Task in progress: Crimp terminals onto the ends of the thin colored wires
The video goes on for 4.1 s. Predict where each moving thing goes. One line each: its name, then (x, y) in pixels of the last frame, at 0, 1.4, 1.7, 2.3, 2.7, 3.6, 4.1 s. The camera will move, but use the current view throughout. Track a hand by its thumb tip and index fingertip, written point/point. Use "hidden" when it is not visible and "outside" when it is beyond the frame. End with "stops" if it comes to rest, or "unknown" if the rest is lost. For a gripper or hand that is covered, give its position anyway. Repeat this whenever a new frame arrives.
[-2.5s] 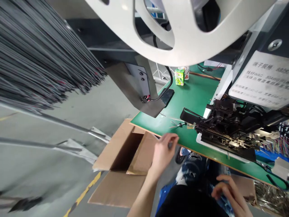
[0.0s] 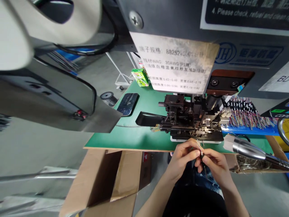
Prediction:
left hand: (203, 151)/(201, 155) (197, 144)/(194, 148) (202, 153)/(199, 156) (200, 147)/(195, 152) (198, 153)/(194, 158) (201, 153)/(199, 160) (200, 150)/(197, 155)
right hand: (202, 157)/(195, 158) (199, 160)/(195, 157) (201, 158)/(197, 154) (200, 158)/(196, 153) (200, 158)/(195, 156) (202, 158)/(200, 156) (198, 155)/(195, 148)

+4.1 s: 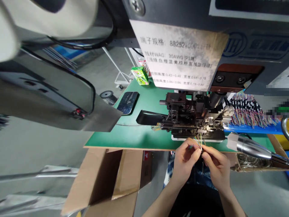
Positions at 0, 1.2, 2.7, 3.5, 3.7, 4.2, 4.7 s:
left hand: (202, 149)/(199, 154) (210, 156)/(207, 157) (210, 155)/(205, 153) (203, 161)/(204, 160) (205, 155)/(206, 154) (207, 153)/(206, 152) (202, 160)/(203, 159)
right hand: (200, 154)/(197, 147) (203, 140)/(200, 138) (202, 138)/(200, 135) (202, 142)/(203, 145) (203, 139)/(202, 137) (202, 136)/(200, 135) (203, 140)/(202, 141)

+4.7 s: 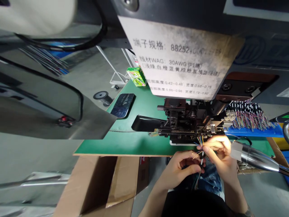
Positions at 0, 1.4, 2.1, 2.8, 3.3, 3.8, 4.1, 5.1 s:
left hand: (204, 168)/(204, 167) (203, 163)/(204, 162) (204, 159)/(203, 159) (203, 158)/(204, 159) (201, 158)/(201, 157) (200, 161)/(201, 164) (199, 155)/(201, 156) (198, 159)/(201, 160)
right hand: (204, 146)/(203, 147) (204, 145)/(203, 145) (202, 142)/(200, 140) (203, 142)/(201, 140) (203, 141)/(200, 139) (203, 147)/(203, 147) (203, 143)/(202, 139) (203, 145)/(200, 145)

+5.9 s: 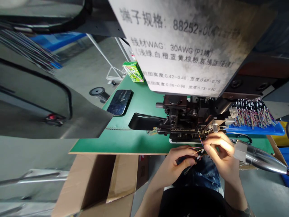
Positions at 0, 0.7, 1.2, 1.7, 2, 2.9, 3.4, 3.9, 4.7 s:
small harness of thin colored wires: (199, 154) (199, 150) (198, 160) (198, 152) (198, 151) (204, 171) (212, 167) (252, 166) hidden
left hand: (199, 159)/(201, 161) (197, 153)/(201, 155) (197, 165)/(200, 165) (196, 156)/(200, 156) (195, 156)/(200, 156) (200, 174)/(207, 174) (212, 174)/(213, 172) (233, 174)/(233, 169) (219, 173)/(218, 178)
right hand: (203, 145)/(201, 147) (203, 140)/(200, 136) (203, 148)/(203, 152) (202, 140)/(199, 138) (202, 140)/(200, 137) (212, 165)/(212, 166) (216, 176)/(218, 166) (257, 170)/(254, 164) unknown

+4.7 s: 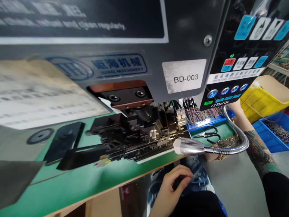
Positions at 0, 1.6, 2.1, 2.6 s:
large brown cardboard box: (99, 205) (99, 205) outside outside
left hand: (191, 176)/(193, 180) (140, 160)/(141, 159) outside outside

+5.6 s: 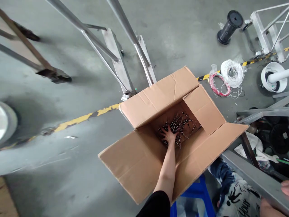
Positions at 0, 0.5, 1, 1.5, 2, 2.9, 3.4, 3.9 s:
bunch of colored wire harnesses: (175, 128) (178, 129) (180, 128) (176, 127) (155, 135) hidden hidden outside
left hand: (178, 132)/(168, 124) (179, 132)/(174, 128) (180, 128)/(176, 127) (177, 127)/(172, 123) (158, 151)/(144, 131) unknown

